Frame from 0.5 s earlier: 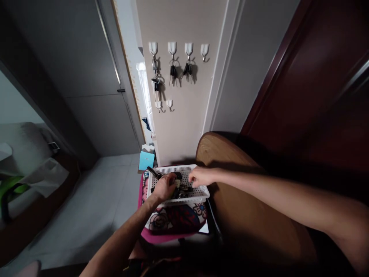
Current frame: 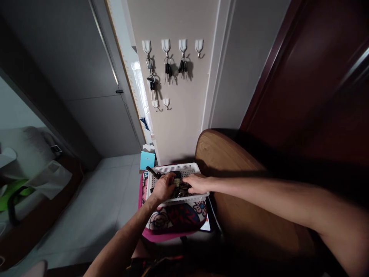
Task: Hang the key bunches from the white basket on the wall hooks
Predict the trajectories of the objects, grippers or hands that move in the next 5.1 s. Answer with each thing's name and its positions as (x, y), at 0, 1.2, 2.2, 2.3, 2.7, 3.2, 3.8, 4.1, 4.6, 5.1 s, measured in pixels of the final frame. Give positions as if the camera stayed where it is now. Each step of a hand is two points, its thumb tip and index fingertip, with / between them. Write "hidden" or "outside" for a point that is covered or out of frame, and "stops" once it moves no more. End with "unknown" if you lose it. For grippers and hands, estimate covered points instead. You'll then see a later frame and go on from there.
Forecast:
brass and silver key bunch with large rings: hidden (177, 187) (174, 170) (173, 164) (171, 159) (175, 154) (203, 80) (198, 74) stops
left hand: (172, 186)/(175, 176) (169, 182)/(172, 179) (172, 167)/(171, 169) (168, 159)/(167, 162) (169, 151)/(167, 153) (173, 148)/(172, 150) (183, 126)/(183, 124) (175, 135)/(175, 133) (173, 170)/(174, 168) (168, 184)/(172, 178)
right hand: (190, 191)/(186, 186) (179, 186)/(178, 187) (181, 155)/(180, 159) (181, 151)/(180, 155) (181, 155)/(178, 154) (178, 150)/(177, 153) (207, 63)/(206, 63) (202, 58)/(199, 57) (185, 131)/(182, 129) (186, 189)/(183, 186)

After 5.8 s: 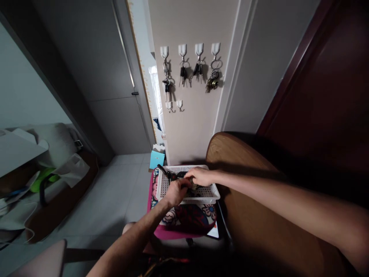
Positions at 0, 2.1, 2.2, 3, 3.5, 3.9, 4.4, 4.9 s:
black car fob key bunch: hidden (185, 174) (185, 174) (185, 174) (185, 174) (185, 174) (189, 169) (189, 162)
left hand: (186, 190)/(193, 189) (169, 118)/(169, 118) (169, 115)/(169, 115) (167, 136)/(168, 134) (176, 176)/(181, 173) (175, 175)/(178, 176) (187, 158)/(189, 157) (184, 153)/(183, 151)
right hand: (195, 180)/(187, 182) (195, 185)/(188, 185) (196, 184)/(189, 185) (197, 180)/(192, 180) (200, 178)/(196, 178) (200, 177)/(195, 177) (189, 160)/(188, 163) (190, 149)/(189, 153)

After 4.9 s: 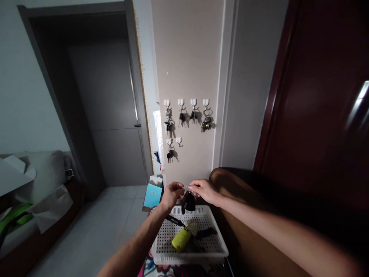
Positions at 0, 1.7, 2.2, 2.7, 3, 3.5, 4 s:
black car fob key bunch: (189, 202) (180, 157) (180, 157) (180, 157) (180, 157) (182, 151) (179, 171)
right hand: (189, 186)/(189, 191) (203, 198)/(200, 199) (203, 212)/(198, 213) (196, 199)/(193, 199) (184, 164)/(185, 161) (185, 149)/(184, 150) (182, 168)/(182, 170)

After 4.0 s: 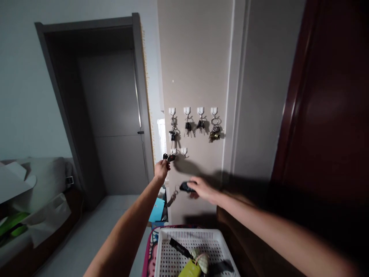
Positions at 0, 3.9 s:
black car fob key bunch: (184, 188) (199, 244)
right hand: (188, 184)/(188, 186) (179, 159)/(177, 159)

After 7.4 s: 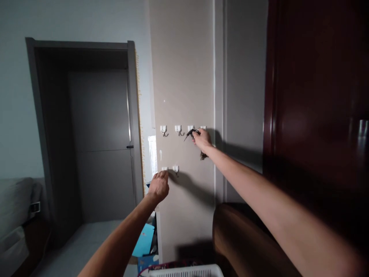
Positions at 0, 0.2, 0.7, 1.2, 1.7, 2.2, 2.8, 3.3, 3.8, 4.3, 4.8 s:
black-headed key bunch: hidden hidden hidden hidden hidden hidden hidden hidden hidden outside (181, 270)
black-headed key bunch: hidden (198, 132) (201, 135) (206, 140) hidden hidden hidden hidden hidden hidden hidden
brass and silver key bunch with large rings: (203, 155) (203, 155) (201, 150) (191, 148) outside outside outside hidden hidden hidden hidden
left hand: (167, 185)/(170, 174) (167, 186)/(169, 176) (170, 184)/(170, 180) (168, 190)/(169, 180) outside/(183, 267) outside outside outside outside outside (175, 258)/(174, 256)

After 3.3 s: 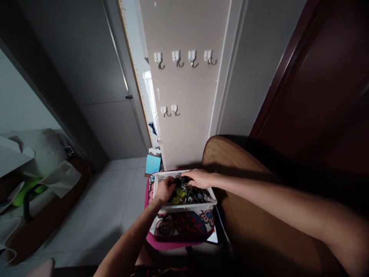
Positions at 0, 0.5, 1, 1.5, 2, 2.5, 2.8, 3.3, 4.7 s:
black-headed key bunch: hidden hidden (177, 180) (178, 169) (183, 158) (167, 111) (159, 86) (162, 81) (160, 81)
left hand: (175, 186)/(177, 182) (176, 186)/(178, 180) (171, 176)/(172, 175) (174, 163)/(173, 164) (175, 155)/(178, 155) (167, 127)/(169, 119) (162, 112)/(163, 102) (161, 118)/(161, 111) (175, 183)/(176, 178)
right hand: (190, 184)/(180, 178) (187, 184)/(179, 182) (184, 175)/(177, 168) (181, 166)/(180, 169) (184, 153)/(184, 156) (166, 104)/(166, 105) (160, 77)/(159, 77) (162, 70)/(162, 72) (188, 183)/(183, 180)

